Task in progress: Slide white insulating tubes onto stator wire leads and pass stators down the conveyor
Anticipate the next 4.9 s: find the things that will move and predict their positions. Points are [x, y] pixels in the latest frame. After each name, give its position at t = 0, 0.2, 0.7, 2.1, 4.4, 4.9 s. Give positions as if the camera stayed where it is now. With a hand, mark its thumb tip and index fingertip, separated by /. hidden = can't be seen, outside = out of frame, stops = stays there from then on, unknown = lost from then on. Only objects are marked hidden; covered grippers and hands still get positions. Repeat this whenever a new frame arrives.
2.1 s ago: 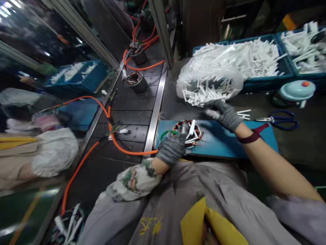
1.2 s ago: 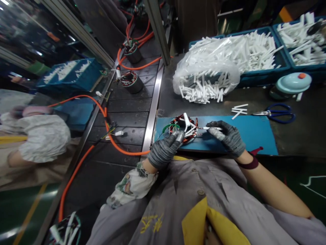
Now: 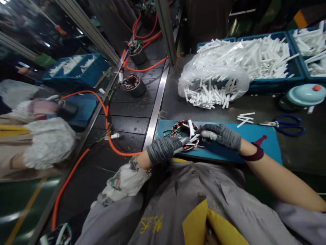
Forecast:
copper-wound stator with orange cable: [185, 135] [185, 133] [185, 133] [186, 135] [64, 201] [64, 201]
copper-wound stator with orange cable: [134, 84] [134, 84] [134, 84] [134, 84] hidden [171, 133]
white insulating tube: [195, 137] [198, 134] [205, 126] [206, 130] hidden hidden
left hand: [179, 148]/[188, 141] [183, 145]/[189, 138] [188, 146]/[196, 138] [190, 147]/[190, 139] unknown
right hand: [201, 133]/[198, 137] [196, 131]/[192, 133] [211, 102]/[207, 101] [204, 145]/[200, 139] [214, 145]/[209, 142] [213, 144]/[209, 141]

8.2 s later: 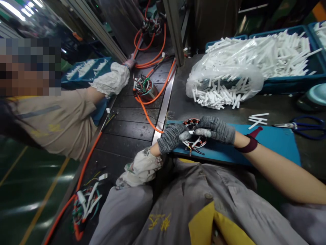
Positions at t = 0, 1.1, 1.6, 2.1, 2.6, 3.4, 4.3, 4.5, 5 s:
copper-wound stator with orange cable: [194, 133] [193, 134] [197, 124] [198, 121] [198, 125] [198, 127] [202, 127] stops
left hand: [189, 131]/[188, 133] [177, 146]/[179, 137] unknown
right hand: [195, 132]/[193, 132] [202, 158]/[199, 143] [215, 130]/[213, 124] [196, 133]/[200, 129] [201, 143]/[199, 153] [213, 132]/[212, 130] [225, 132]/[224, 131] [225, 140]/[221, 139] [225, 142]/[221, 136]

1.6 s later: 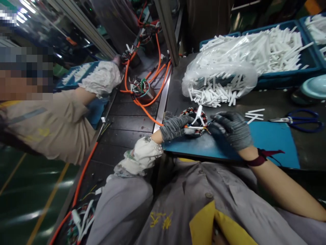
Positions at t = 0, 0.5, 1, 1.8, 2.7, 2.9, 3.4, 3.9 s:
right hand: [213, 128]/[210, 122] [194, 132]/[198, 128] [199, 141]/[197, 152] [210, 130]/[210, 128] [222, 129]/[222, 129] [223, 138]/[219, 137] [223, 139]/[219, 134] [226, 141]/[224, 130]

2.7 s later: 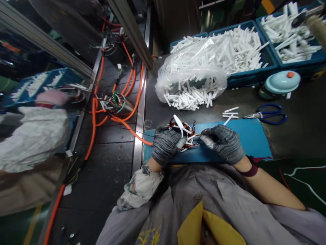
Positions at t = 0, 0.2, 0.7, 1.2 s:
left hand: [184, 138]/[183, 136] [184, 137]/[182, 136] [184, 137]/[182, 136] [159, 149]/[151, 133]
right hand: [201, 136]/[202, 134] [204, 144]/[200, 143] [204, 145]/[200, 140] [205, 150]/[201, 140]

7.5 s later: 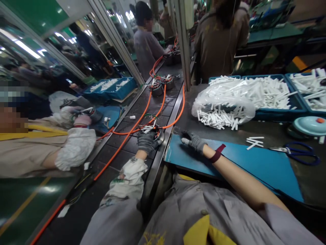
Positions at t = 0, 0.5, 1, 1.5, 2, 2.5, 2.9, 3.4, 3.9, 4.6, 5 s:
copper-wound stator with orange cable: [152, 135] [185, 147] [195, 148] [197, 151] [203, 152] [207, 151] [207, 153] [207, 153] [210, 152] [208, 152] [204, 149]
left hand: [159, 141]/[156, 131] [196, 154]/[191, 144] [199, 119]/[200, 119] [149, 132]/[143, 135] [165, 152]/[167, 145] [206, 144]/[202, 144] [200, 149]/[200, 149] [203, 148]/[198, 154] unknown
right hand: [181, 139]/[180, 132] [201, 152]/[196, 145] [190, 163]/[183, 153] [198, 166]/[192, 160] [217, 150]/[212, 134] [216, 142]/[205, 136] [205, 147]/[201, 146] [208, 149]/[205, 149] [206, 150]/[203, 151] [219, 158]/[218, 156] [221, 140]/[218, 137]

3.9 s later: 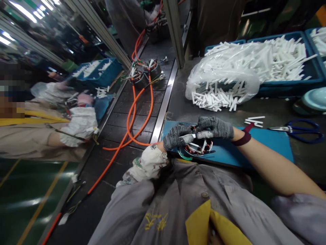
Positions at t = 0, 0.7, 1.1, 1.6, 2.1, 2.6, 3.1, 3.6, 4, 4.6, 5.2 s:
copper-wound stator with orange cable: [198, 142] [197, 141] [195, 137] stops
right hand: [197, 137]/[195, 137] [212, 145]/[211, 141] [215, 124]/[213, 121] [208, 139]/[209, 137] [229, 132]/[221, 133] [209, 151]/[215, 162] [314, 68]/[317, 63] [224, 101]/[223, 94] [220, 106]/[217, 103] [221, 132]/[215, 130] [230, 133]/[224, 131]

